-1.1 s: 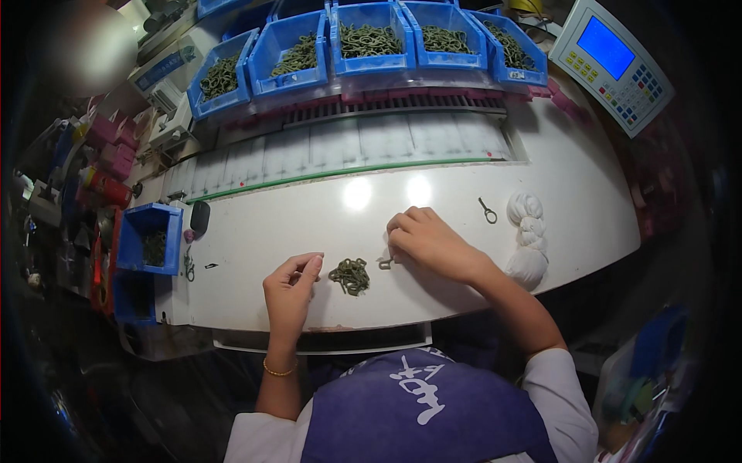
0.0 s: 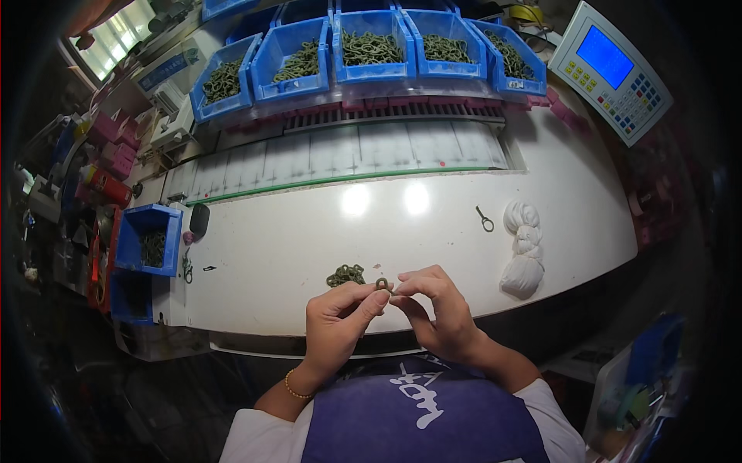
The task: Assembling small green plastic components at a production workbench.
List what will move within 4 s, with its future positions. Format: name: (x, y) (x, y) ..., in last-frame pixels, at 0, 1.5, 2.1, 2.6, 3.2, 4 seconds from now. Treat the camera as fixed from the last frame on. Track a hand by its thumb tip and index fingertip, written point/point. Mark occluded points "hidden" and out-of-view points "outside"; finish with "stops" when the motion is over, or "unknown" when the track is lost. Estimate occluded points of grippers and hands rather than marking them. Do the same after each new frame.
small green plastic ring component: (384, 286) (377, 290) (377, 293) (381, 295) (374, 294) (374, 308)
left hand: (381, 296)/(387, 288) (366, 297)/(369, 281) (366, 303)/(369, 283) (372, 306)/(374, 287) (365, 303)/(365, 284) (363, 315)/(364, 294)
right hand: (397, 301)/(406, 286) (396, 306)/(401, 283) (392, 306)/(399, 280) (394, 308)/(403, 281) (391, 310)/(395, 285) (390, 326)/(396, 299)

